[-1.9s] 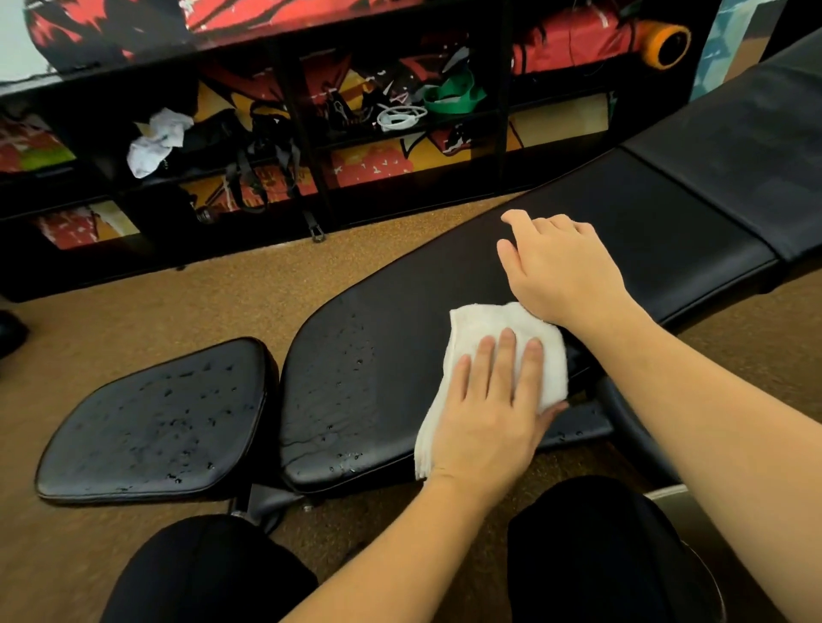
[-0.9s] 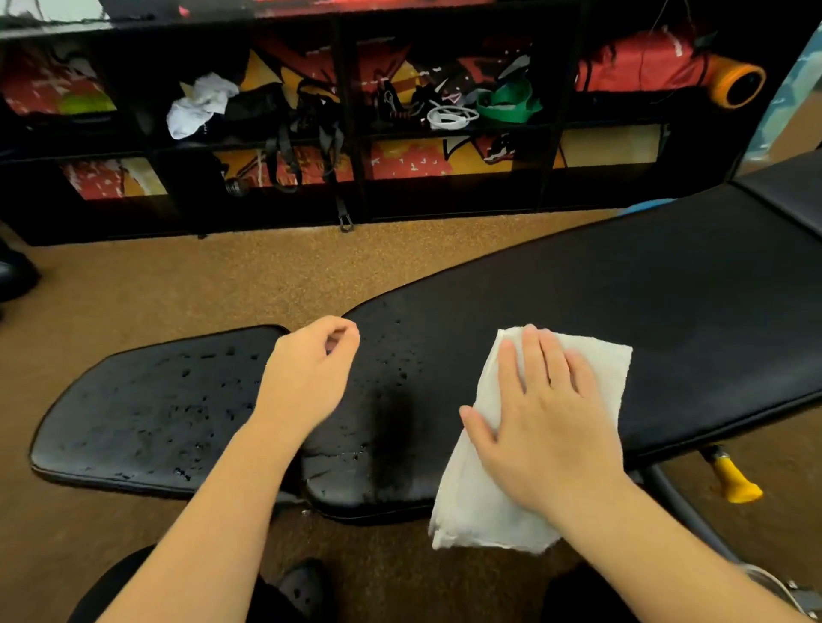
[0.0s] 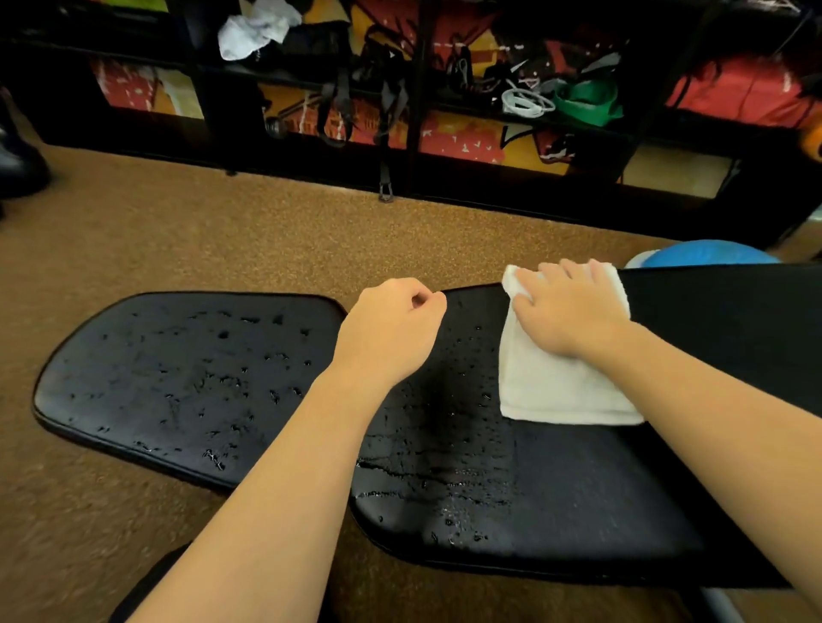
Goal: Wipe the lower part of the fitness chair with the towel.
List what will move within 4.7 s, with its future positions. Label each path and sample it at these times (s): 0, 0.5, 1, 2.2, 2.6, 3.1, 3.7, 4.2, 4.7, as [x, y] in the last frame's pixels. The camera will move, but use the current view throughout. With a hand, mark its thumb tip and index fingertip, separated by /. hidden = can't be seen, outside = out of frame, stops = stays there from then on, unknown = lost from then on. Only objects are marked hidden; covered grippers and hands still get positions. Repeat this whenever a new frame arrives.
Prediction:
white folded towel: [568, 353] [568, 362] [572, 361] [571, 364] [572, 497] [553, 514] [585, 487] [553, 506] [456, 351]
left hand: [438, 291]/[438, 318] [401, 279]/[392, 312] [395, 281]/[384, 319] [429, 298]/[421, 327] [442, 305]/[438, 335] [444, 309]/[444, 328] [641, 492]/[570, 404] [614, 508]/[519, 404] [486, 303]/[462, 297]
right hand: [525, 290]/[524, 280] [501, 300]/[480, 277] [506, 308]/[482, 286] [526, 304]/[521, 275] [520, 508]/[529, 449] [505, 471]/[519, 419] [630, 344]/[622, 308] [627, 345]/[623, 306] [621, 343]/[620, 306]

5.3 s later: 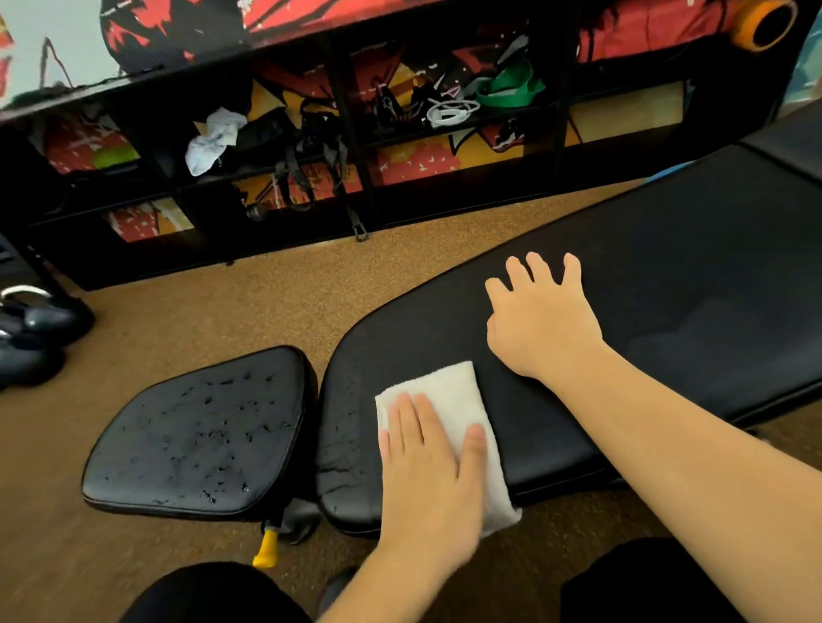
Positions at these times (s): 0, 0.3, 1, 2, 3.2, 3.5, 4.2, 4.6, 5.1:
white folded towel: [443, 443] [395, 370] [399, 473] [365, 380] [369, 492] [369, 498] [384, 520] [379, 528] [444, 525]
left hand: [470, 411]/[414, 379] [409, 309]/[381, 314] [418, 410]/[386, 400] [381, 322]/[367, 324] [366, 458]/[345, 468] [367, 451]/[349, 471] [339, 485]/[316, 491] [315, 447]/[346, 445] [363, 508]/[404, 521]
right hand: [495, 309]/[494, 275] [493, 308]/[492, 273] [482, 310]/[491, 273] [468, 320]/[487, 273] [469, 320]/[488, 274] [468, 319]/[487, 275] [468, 321]/[489, 277] [468, 321]/[489, 280] [465, 327]/[472, 286]

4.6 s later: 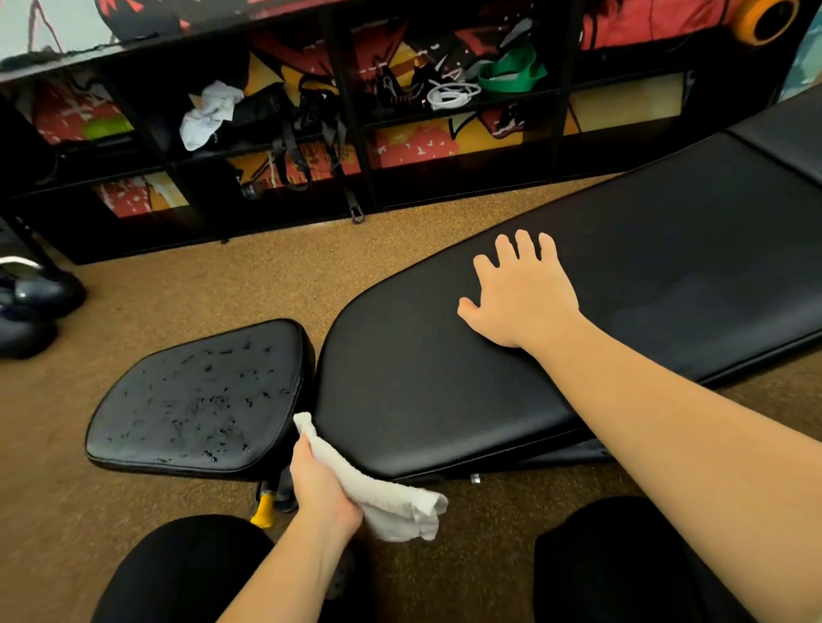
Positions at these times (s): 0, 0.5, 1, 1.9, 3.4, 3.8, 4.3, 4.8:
white folded towel: [372, 488] [434, 484] [436, 476] [512, 462] [551, 274] [620, 348] [526, 309] [784, 274]
left hand: [313, 412]/[343, 413] [359, 465]/[397, 481] [352, 464]/[388, 470] [426, 422]/[483, 455] [375, 295]/[394, 293] [371, 306]/[387, 302] [381, 299]/[397, 299] [390, 294]/[408, 299]
right hand: [463, 296]/[485, 258] [460, 300]/[468, 262] [461, 493]/[463, 487] [610, 457]/[587, 426] [461, 276]/[471, 254] [559, 332]/[549, 302] [465, 309]/[461, 279] [676, 240]/[669, 210]

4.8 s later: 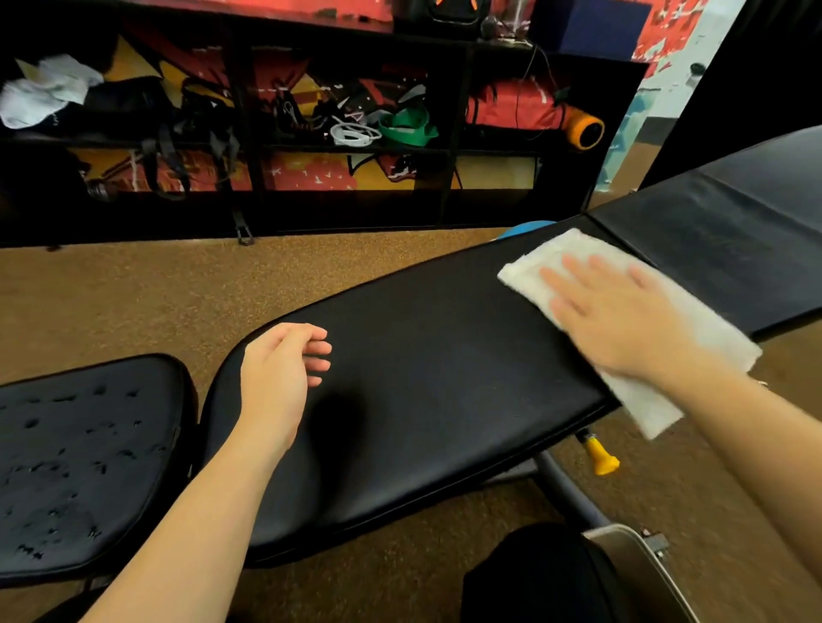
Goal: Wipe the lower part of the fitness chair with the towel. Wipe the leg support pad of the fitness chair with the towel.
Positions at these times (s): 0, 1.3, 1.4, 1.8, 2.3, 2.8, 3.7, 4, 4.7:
white folded towel: [629, 328] [477, 484] [479, 471] [443, 380] [599, 290] [375, 449] [350, 349] [323, 348] [213, 367]
left hand: [307, 332]/[326, 337] [453, 407]/[460, 401] [438, 384]/[439, 383] [407, 352]/[395, 329] [343, 333]/[342, 320] [295, 330]/[304, 332] [304, 344]/[308, 344] [242, 350]/[244, 347] [56, 363]/[88, 370]
right hand: [560, 295]/[552, 271] [467, 497]/[433, 414] [520, 467]/[477, 393] [499, 342]/[484, 303] [541, 292]/[529, 260] [323, 468]/[315, 421] [305, 397]/[282, 342] [258, 380]/[253, 336] [138, 357]/[150, 352]

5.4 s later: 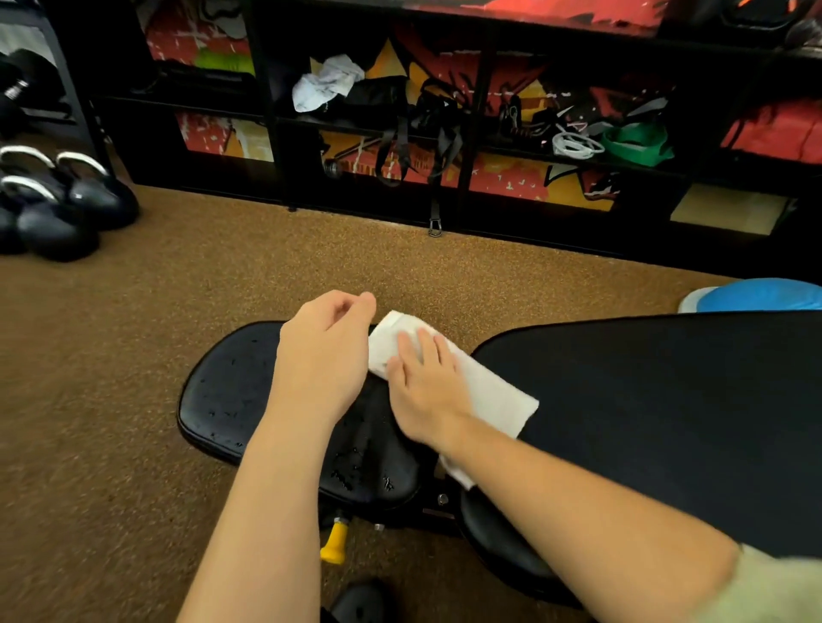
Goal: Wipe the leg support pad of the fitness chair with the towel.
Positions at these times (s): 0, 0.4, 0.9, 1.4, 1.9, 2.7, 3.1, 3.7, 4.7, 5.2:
white folded towel: [450, 392] [440, 352] [445, 382] [437, 483] [409, 445] [384, 471] [415, 392] [398, 456] [362, 464] [362, 454]
left hand: [362, 290]/[373, 319] [294, 270]/[323, 288] [316, 263]/[349, 281] [353, 264]/[390, 287] [325, 261]/[359, 279] [317, 262]/[353, 278] [313, 268]/[350, 284] [411, 416]/[409, 422] [419, 458]/[391, 417] [410, 429]/[403, 382]
right hand: [409, 347]/[414, 332] [417, 341]/[416, 336] [408, 344]/[417, 321] [384, 482]/[387, 421] [376, 415]/[387, 368] [345, 496]/[358, 448] [392, 337]/[412, 316] [434, 465]/[435, 412] [521, 501]/[516, 461] [511, 488]/[509, 435]

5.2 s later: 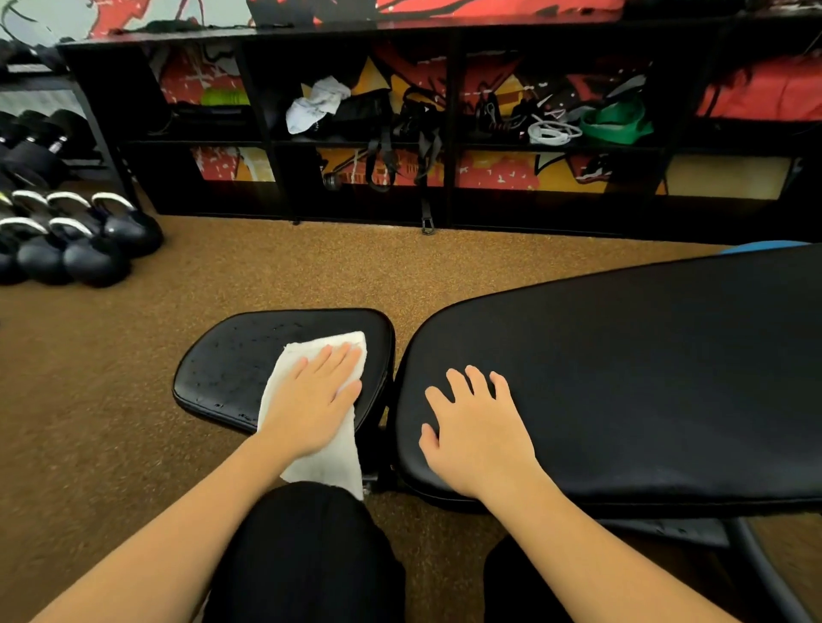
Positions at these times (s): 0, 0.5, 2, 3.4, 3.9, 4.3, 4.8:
white folded towel: [315, 409] [306, 418] [239, 403] [263, 441] [306, 439] [223, 411] [265, 430]
left hand: [352, 386]/[352, 352] [346, 423]/[356, 390] [275, 387]/[280, 371] [192, 415]/[204, 411] [241, 418]/[232, 428] [156, 387]/[166, 390] [261, 400]/[236, 391]

